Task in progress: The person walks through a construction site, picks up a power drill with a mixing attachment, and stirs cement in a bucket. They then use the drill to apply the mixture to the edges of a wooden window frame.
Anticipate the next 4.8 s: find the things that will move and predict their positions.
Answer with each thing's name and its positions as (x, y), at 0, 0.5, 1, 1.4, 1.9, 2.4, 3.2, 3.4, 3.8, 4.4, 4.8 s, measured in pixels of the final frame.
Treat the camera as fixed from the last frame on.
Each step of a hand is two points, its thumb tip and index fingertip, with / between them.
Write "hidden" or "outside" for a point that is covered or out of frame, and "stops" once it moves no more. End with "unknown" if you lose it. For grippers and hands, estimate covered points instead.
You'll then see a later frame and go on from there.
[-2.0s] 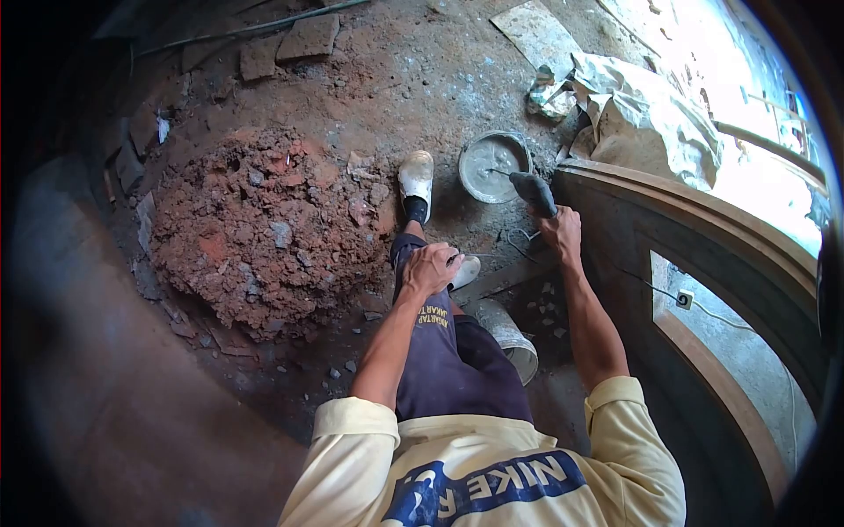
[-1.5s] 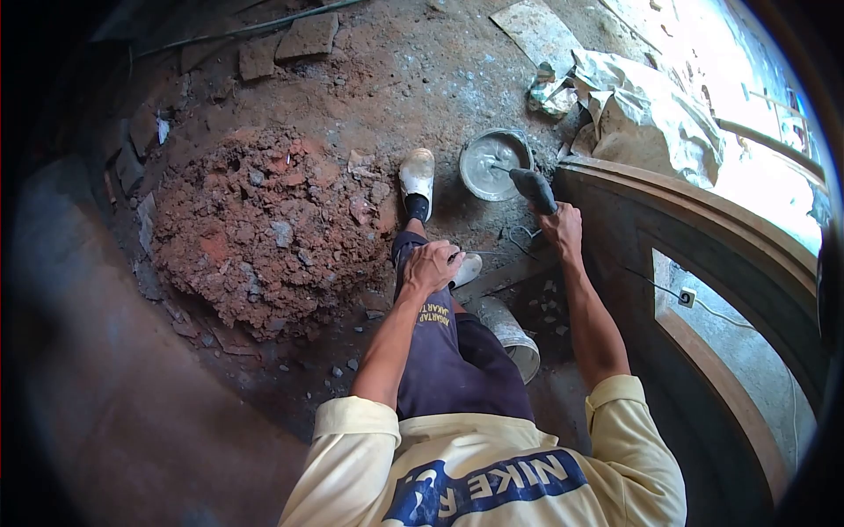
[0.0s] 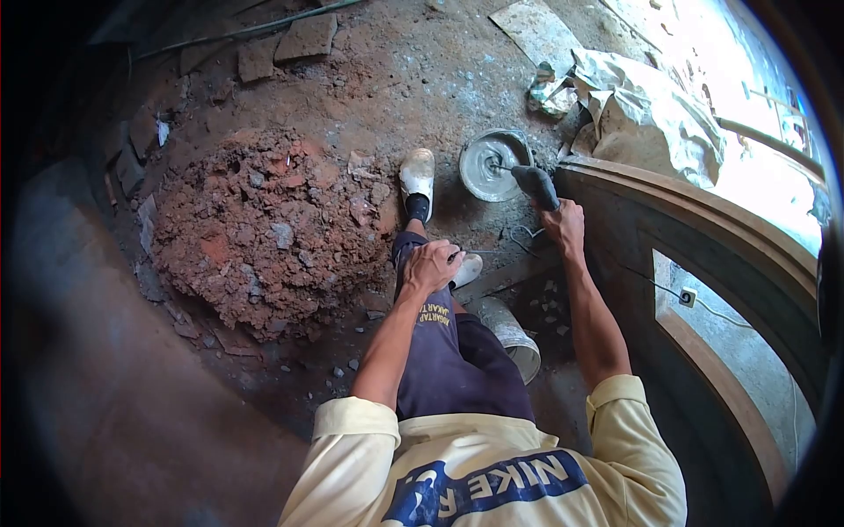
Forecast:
dark power drill with mixing attachment: (534, 182) (538, 183) (538, 182) (538, 183) (540, 182) (542, 181) (545, 185) (543, 185) (553, 188) (570, 217) (543, 186)
right hand: (533, 202)/(551, 209) (537, 202)/(555, 211) (538, 202)/(556, 212) (537, 201)/(555, 211) (539, 201)/(556, 211) (542, 201)/(558, 212) (545, 204)/(561, 214) (543, 203)/(559, 213) (554, 210)/(569, 221) (571, 243)/(581, 255) (541, 206)/(554, 218)

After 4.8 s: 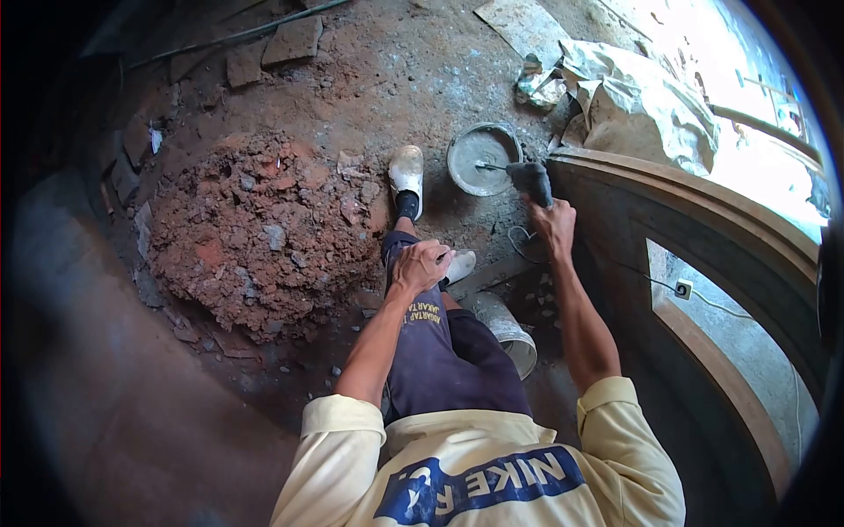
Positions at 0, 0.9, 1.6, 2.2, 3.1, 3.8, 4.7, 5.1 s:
dark power drill with mixing attachment: (529, 178) (535, 181) (522, 176) (514, 197) (534, 179) (530, 158) (549, 164) (566, 179)
thin metal rod tool with dark handle: (450, 253) (449, 250) (449, 251) (458, 251) (454, 249) (455, 232) stops
left hand: (453, 253)/(445, 251) (454, 250)/(447, 247) (454, 251)/(447, 248) (458, 255)/(451, 249) (455, 252)/(447, 242) (455, 240)/(445, 229) (460, 237)/(448, 226) (462, 238)/(449, 226)
right hand: (528, 197)/(542, 210) (530, 195)/(542, 216) (522, 198)/(538, 211) (522, 220)/(536, 221) (532, 199)/(547, 213) (530, 180)/(545, 196) (552, 180)/(564, 196) (564, 196)/(573, 216)

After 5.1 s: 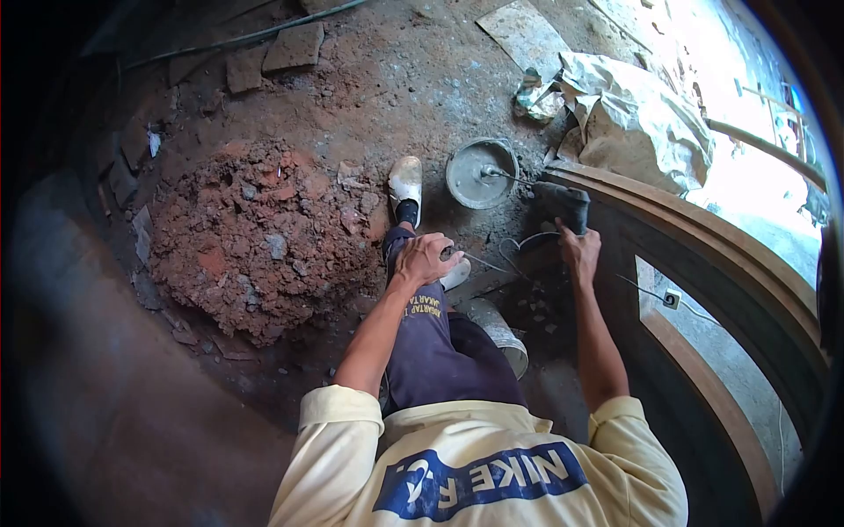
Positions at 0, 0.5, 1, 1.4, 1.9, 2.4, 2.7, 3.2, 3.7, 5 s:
dark power drill with mixing attachment: (561, 202) (546, 209) (528, 218) (529, 218) (526, 204) (533, 200) (536, 195) (520, 205) (541, 215) (537, 207)
thin metal rod tool with dark handle: (460, 252) (457, 255) (446, 260) (448, 263) (447, 263) (443, 260) (446, 258) (443, 263) (448, 263) (456, 261)
left hand: (460, 257)/(448, 244) (462, 262)/(447, 246) (461, 269)/(445, 253) (461, 273)/(444, 256) (460, 273)/(442, 255) (460, 271)/(442, 253) (462, 270)/(443, 252) (457, 270)/(439, 253) (460, 272)/(442, 253) (468, 277)/(449, 256)
right hand: (558, 219)/(566, 236) (543, 229)/(553, 241) (526, 241)/(538, 247) (528, 245)/(542, 253) (525, 227)/(538, 244) (532, 221)/(541, 239) (531, 222)/(538, 239) (521, 228)/(533, 233) (542, 238)/(553, 243) (539, 231)/(548, 238)

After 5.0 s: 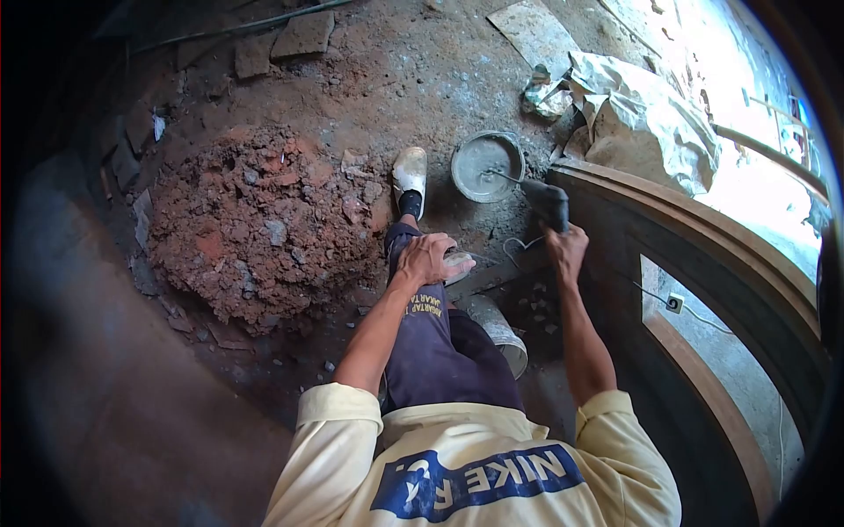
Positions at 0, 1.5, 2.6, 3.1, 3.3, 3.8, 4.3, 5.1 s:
dark power drill with mixing attachment: (543, 199) (533, 185) stops
right hand: (545, 223)/(554, 231) (531, 202)/(547, 214) stops

